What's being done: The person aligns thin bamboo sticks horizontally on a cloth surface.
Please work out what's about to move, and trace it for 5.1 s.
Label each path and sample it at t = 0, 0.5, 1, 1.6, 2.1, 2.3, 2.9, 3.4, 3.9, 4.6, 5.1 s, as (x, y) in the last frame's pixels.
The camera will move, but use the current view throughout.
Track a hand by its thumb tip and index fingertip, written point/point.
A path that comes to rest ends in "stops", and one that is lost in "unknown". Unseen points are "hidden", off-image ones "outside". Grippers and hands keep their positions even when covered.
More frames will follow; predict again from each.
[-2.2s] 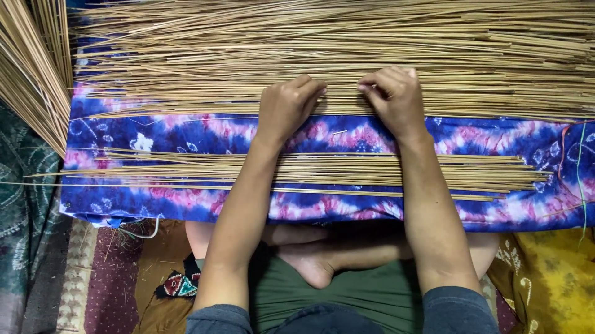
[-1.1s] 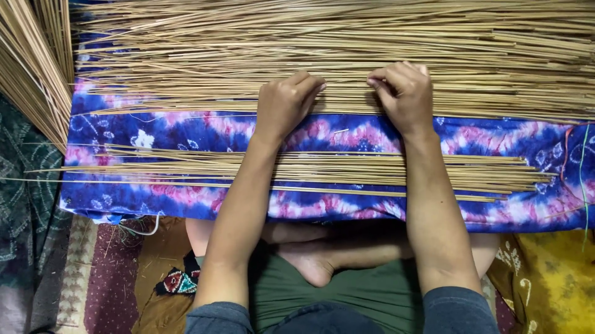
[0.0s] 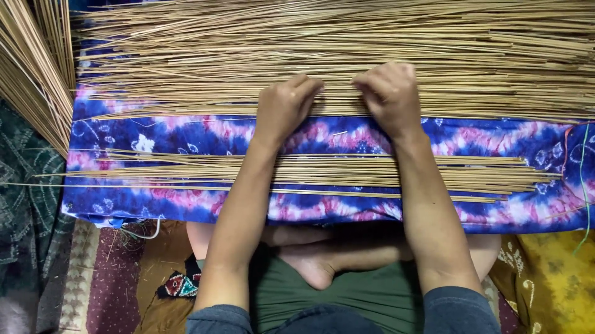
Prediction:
thin bamboo stick: hidden (382, 65) (433, 84) (432, 117) (439, 123) (440, 125) (435, 125) (431, 116) (420, 118) (427, 126) (420, 120)
left hand: (318, 87)/(320, 83) (318, 86)/(320, 79) (301, 79)/(299, 74) (294, 73)/(290, 71) (301, 71)/(295, 71) stops
right hand: (353, 83)/(354, 84) (383, 64)/(381, 55) (418, 71)/(423, 55) (417, 100)/(416, 93) (431, 117)/(428, 104) (434, 121)/(434, 109) (427, 123)/(427, 108) (424, 111)/(425, 98) (411, 115)/(409, 103) (420, 125)/(419, 112) (411, 113)/(408, 104)

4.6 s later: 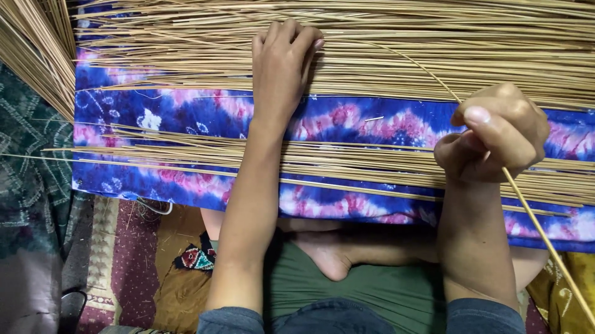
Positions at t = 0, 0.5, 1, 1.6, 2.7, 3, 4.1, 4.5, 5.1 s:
thin bamboo stick: (485, 135) (474, 126) (478, 129) (469, 123) (464, 112) (500, 97) hidden hidden hidden
left hand: (321, 40)/(318, 36) (321, 42)/(315, 39) (320, 41)/(315, 38) (318, 40)/(311, 39) (326, 46)/(316, 40) (326, 43)/(318, 38) (344, 45)/(339, 40) (349, 52)/(347, 49) (353, 60)/(353, 55)
right hand: (475, 133)/(475, 115) (463, 115)/(462, 102) (466, 125)/(468, 108) (455, 115)/(452, 104) (456, 88)/(445, 92) (498, 101)/(493, 74) (493, 22)/(451, 55) (412, 52)/(413, 54) (400, 54)/(401, 54)

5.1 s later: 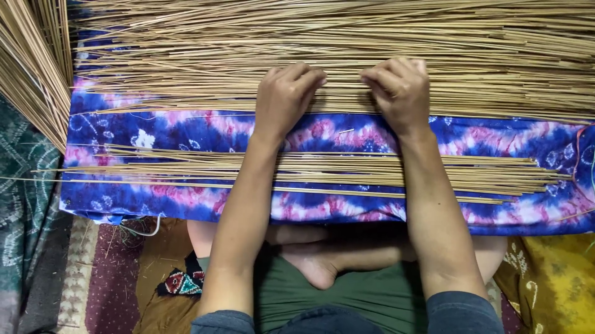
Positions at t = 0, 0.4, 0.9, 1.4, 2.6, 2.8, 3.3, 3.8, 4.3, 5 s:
left hand: (323, 79)/(323, 75) (318, 73)/(317, 70) (312, 72)/(315, 67) (325, 78)/(324, 73) (327, 84)/(327, 77) (310, 75)/(313, 69) (316, 75)/(318, 70) (316, 80)/(318, 76) (322, 84)/(321, 80) (325, 84)/(323, 81)
right hand: (361, 75)/(362, 75) (366, 70)/(372, 70) (374, 65)/(377, 67) (349, 80)/(351, 80) (347, 79)/(352, 81) (364, 70)/(366, 74) (367, 66)/(371, 70) (352, 76)/(354, 78) (356, 78)/(361, 79) (351, 83)/(353, 84)

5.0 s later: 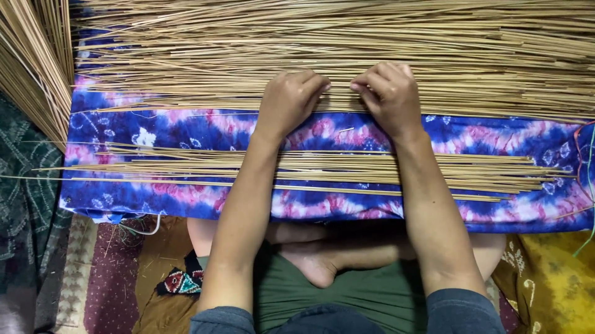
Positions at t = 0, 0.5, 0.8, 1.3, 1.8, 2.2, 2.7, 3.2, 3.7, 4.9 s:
thin bamboo stick: hidden hidden hidden hidden (344, 90) (359, 86) (338, 93) hidden hidden hidden
left hand: (326, 84)/(324, 82) (316, 78)/(314, 76) (331, 87)/(326, 85) (315, 87)/(317, 86) (330, 90)/(326, 88) (336, 90)/(335, 95) (339, 93)/(335, 89) (327, 97)/(326, 96) (330, 98)/(330, 96) (275, 178)/(270, 145)
right hand: (352, 83)/(354, 84) (366, 79)/(369, 80) (354, 86)/(356, 85) (364, 83)/(366, 81) (352, 87)/(356, 86) (377, 75)/(383, 72) (358, 90)/(359, 87) (364, 97)/(365, 91) (356, 95)/(358, 92) (418, 184)/(431, 145)

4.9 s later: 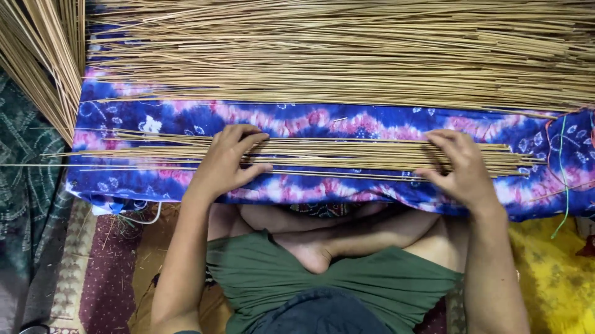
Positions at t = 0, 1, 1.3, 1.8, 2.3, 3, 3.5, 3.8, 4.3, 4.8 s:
small bundle of thin bamboo sticks: (316, 154) (309, 166) (305, 163) (305, 126) (310, 137) (303, 140) stops
thin bamboo stick: hidden hidden hidden hidden hidden hidden (368, 58) (378, 47) (312, 63) (284, 78)
left hand: (271, 169)/(267, 136) (270, 173)/(262, 163) (269, 168)/(260, 159) (252, 122)/(250, 112) (269, 147)/(267, 130) (338, 42)/(328, 46) (330, 62)/(340, 50) (335, 54)/(349, 36) (346, 65)/(365, 44) (332, 80)/(333, 77)
right hand: (413, 173)/(426, 135) (398, 174)/(409, 161) (401, 176)/(406, 158) (421, 138)/(419, 126) (402, 148)/(408, 131) (358, 73)/(367, 69) (383, 57)/(393, 58) (437, 43)/(452, 47) (373, 55)/(375, 52) (352, 79)/(350, 77)

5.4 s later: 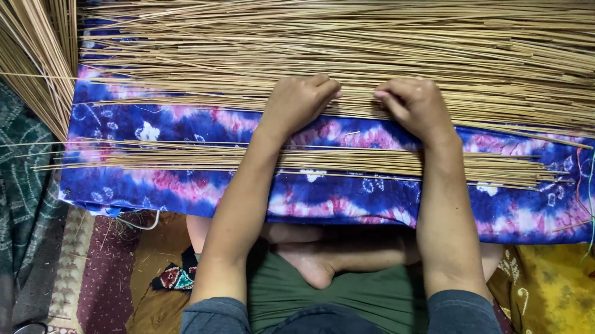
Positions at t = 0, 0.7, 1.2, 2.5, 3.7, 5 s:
left hand: (332, 94)/(334, 90) (337, 93)/(339, 89) (331, 92)/(331, 90) (326, 90)/(324, 90) (331, 89)/(328, 88) (340, 82)/(330, 81)
right hand: (381, 95)/(378, 96) (368, 99)/(364, 97) (378, 96)/(374, 95) (378, 93)/(380, 92) (380, 91)/(380, 89) (373, 82)/(375, 83)

